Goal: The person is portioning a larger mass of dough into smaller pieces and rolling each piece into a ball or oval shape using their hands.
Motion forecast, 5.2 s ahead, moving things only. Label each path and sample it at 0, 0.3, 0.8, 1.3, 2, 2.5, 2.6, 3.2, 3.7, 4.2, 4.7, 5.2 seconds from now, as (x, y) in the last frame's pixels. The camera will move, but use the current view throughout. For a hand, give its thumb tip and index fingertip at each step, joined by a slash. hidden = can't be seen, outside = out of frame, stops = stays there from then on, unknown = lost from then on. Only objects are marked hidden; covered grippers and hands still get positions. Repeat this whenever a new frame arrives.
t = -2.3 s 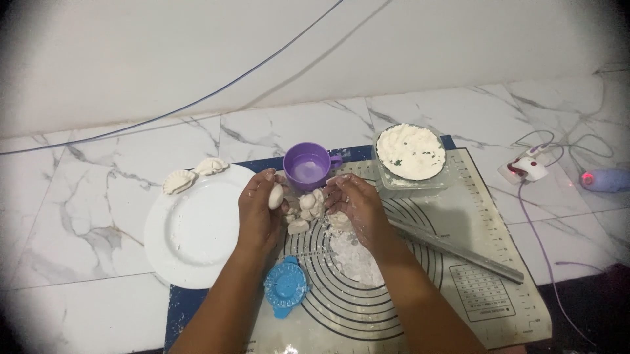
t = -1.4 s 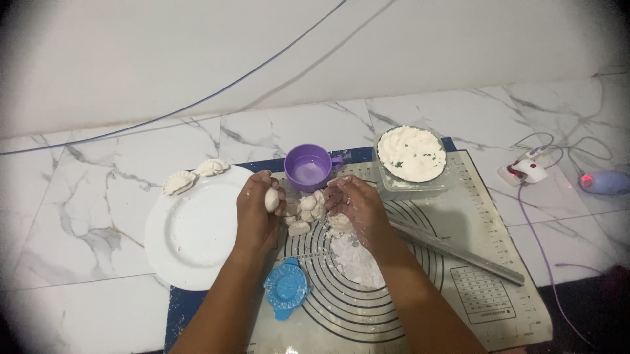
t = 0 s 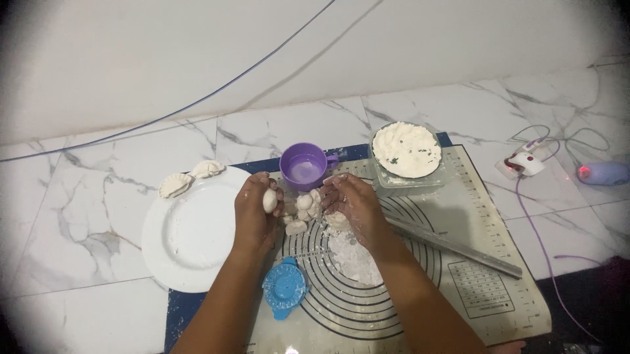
oval ball of white dough: (270, 201) (270, 200) (270, 201) (272, 201) (266, 199) (265, 187) (270, 186) (266, 198) stops
left hand: (265, 178)/(268, 174) (265, 177)/(267, 174) (265, 178)/(267, 175) (268, 178)/(269, 176) (258, 174)/(265, 174) (249, 177)/(261, 169) (255, 172)/(266, 164) stops

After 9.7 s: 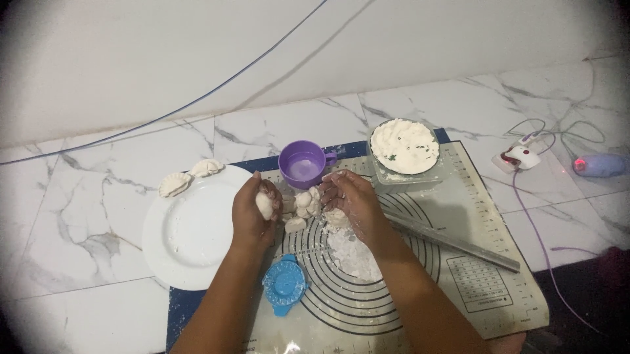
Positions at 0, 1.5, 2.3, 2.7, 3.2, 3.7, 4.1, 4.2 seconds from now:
left hand: (254, 172)/(262, 190) (253, 172)/(260, 190) (252, 173)/(260, 190) (251, 173)/(259, 191) (252, 173)/(259, 190) (262, 179)/(263, 169) (270, 185)/(268, 173) (271, 185)/(270, 173)

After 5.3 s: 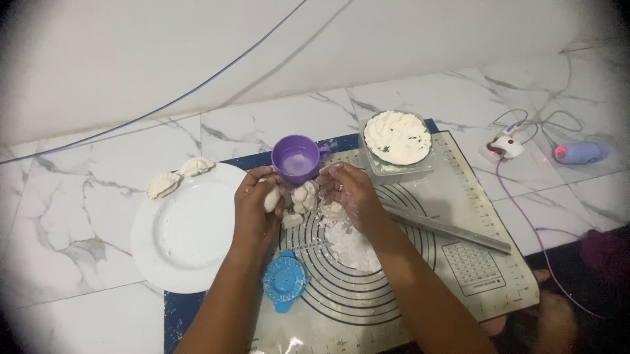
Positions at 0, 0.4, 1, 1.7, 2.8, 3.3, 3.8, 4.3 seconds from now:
oval ball of white dough: (272, 199) (270, 197) (274, 197) (271, 200) (274, 199) (283, 201) stops
left hand: (273, 179)/(270, 169) (272, 178)/(269, 167) (276, 179)/(273, 169) (274, 181)/(270, 172) (276, 180)/(268, 170) (283, 182)/(275, 171) (287, 183)/(278, 171) (284, 179)/(275, 170)
right hand: (333, 167)/(323, 172) (332, 166)/(322, 171) (333, 168)/(322, 172) (332, 170)/(321, 176) (333, 172)/(323, 177) (336, 170)/(326, 177) (336, 171)/(325, 177) (326, 194)/(324, 192)

